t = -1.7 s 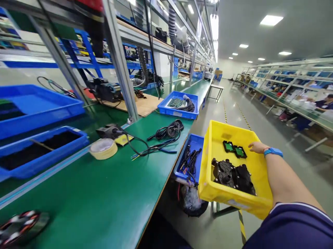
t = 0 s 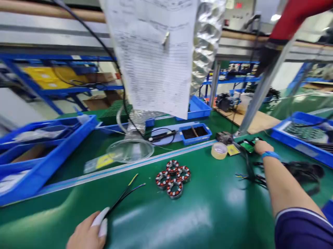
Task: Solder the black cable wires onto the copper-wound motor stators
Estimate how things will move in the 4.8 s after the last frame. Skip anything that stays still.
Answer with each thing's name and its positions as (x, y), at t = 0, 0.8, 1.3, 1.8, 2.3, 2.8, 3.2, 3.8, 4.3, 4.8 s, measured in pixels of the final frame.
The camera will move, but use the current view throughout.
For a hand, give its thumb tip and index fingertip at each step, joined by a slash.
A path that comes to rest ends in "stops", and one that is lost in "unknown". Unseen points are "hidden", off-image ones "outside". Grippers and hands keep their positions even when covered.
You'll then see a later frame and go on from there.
black cable with stripped wire ends: (116, 205) outside outside outside outside outside outside outside outside outside
black cable with stripped wire ends: (113, 204) outside outside outside outside outside outside outside outside outside
bunch of copper-wound motor stators: (173, 178) (174, 174) (170, 177) (168, 183) stops
small blue divided tray of black sleeves: (195, 133) (195, 133) (195, 133) (195, 133) (195, 133) (193, 132) (194, 128) (221, 218) (217, 227) (215, 228)
left hand: (101, 221)/(106, 212) (102, 240)/(111, 223) outside outside outside/(136, 241) outside outside outside outside outside/(121, 248)
right hand: (252, 146)/(254, 146) (168, 200)/(160, 188) (155, 212)/(154, 196) (161, 223)/(156, 211) (200, 158)/(199, 155) (196, 138)/(198, 136) (198, 136)/(199, 136) outside/(233, 242) (228, 243)/(223, 231) (205, 219)/(206, 224)

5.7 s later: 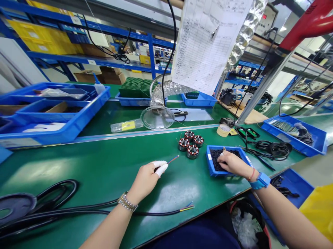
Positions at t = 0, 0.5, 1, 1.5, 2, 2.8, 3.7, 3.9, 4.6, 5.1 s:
black cable with stripped wire ends: (96, 205) (95, 206) (77, 211) (75, 211) (78, 211) stops
small black heat-shrink sleeves: hidden hidden (180, 153) (173, 150) (173, 151) (165, 161) (172, 151) (171, 152) (165, 160) (167, 161)
left hand: (167, 165)/(168, 165) (166, 165)/(168, 165) (164, 164)/(165, 170) (163, 165)/(166, 170) (164, 166)/(166, 171) (163, 164)/(164, 171) (162, 161)/(161, 164) (161, 161)/(161, 163) (163, 163)/(162, 164) (162, 162)/(165, 169)
right hand: (220, 163)/(218, 164) (218, 164)/(216, 166) (183, 152)/(183, 151) (176, 148)/(176, 147) (176, 149)/(176, 148) (166, 160)/(166, 162) (175, 150)/(175, 150) (175, 151)/(174, 151) (165, 159)/(165, 159) (181, 152)/(178, 149)

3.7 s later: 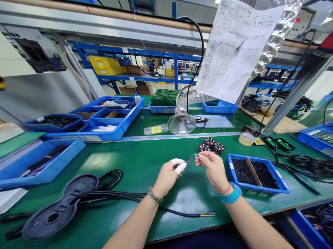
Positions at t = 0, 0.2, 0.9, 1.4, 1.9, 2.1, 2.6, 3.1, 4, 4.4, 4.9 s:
black cable with stripped wire ends: (126, 194) (126, 194) (126, 193) (126, 194) (126, 194) (127, 194) (126, 194) (131, 188) (138, 186) stops
black cable with stripped wire ends: (129, 198) (129, 198) (129, 198) (129, 198) (129, 198) (129, 198) (129, 198) (129, 198) (134, 194) (136, 194) (133, 191)
small black heat-shrink sleeves: (197, 156) (196, 157) (190, 164) (191, 165) (191, 165) (192, 165) (191, 167) hidden hidden hidden hidden
small black heat-shrink sleeves: hidden hidden hidden hidden hidden hidden hidden hidden hidden (242, 169) (205, 159)
left hand: (187, 164)/(186, 167) (186, 164)/(186, 166) (188, 166)/(187, 167) (187, 165)/(189, 172) (188, 166)/(189, 175) (188, 167)/(189, 175) (188, 168)/(189, 176) (181, 165)/(181, 154) (191, 174)/(192, 171) stops
right hand: (200, 156)/(199, 155) (200, 156)/(198, 156) (190, 162)/(190, 163) (204, 158)/(201, 155) (202, 159)/(200, 155) (202, 159)/(199, 155) (198, 163)/(196, 152) (224, 157)/(220, 154) (245, 173)/(243, 175) (244, 169)/(243, 172) (207, 161)/(207, 160)

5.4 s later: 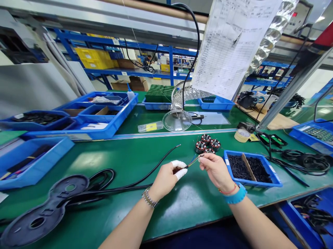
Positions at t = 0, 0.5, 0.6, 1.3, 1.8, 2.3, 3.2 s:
small black heat-shrink sleeves: (199, 158) (187, 167) (187, 167) (197, 152) (196, 155) (189, 165) hidden
right hand: (200, 159)/(200, 159) (188, 169)/(190, 171) (189, 169)/(190, 169) (202, 151)/(201, 150) (200, 152)/(200, 153) (190, 165)/(191, 165) (239, 168)/(235, 171)

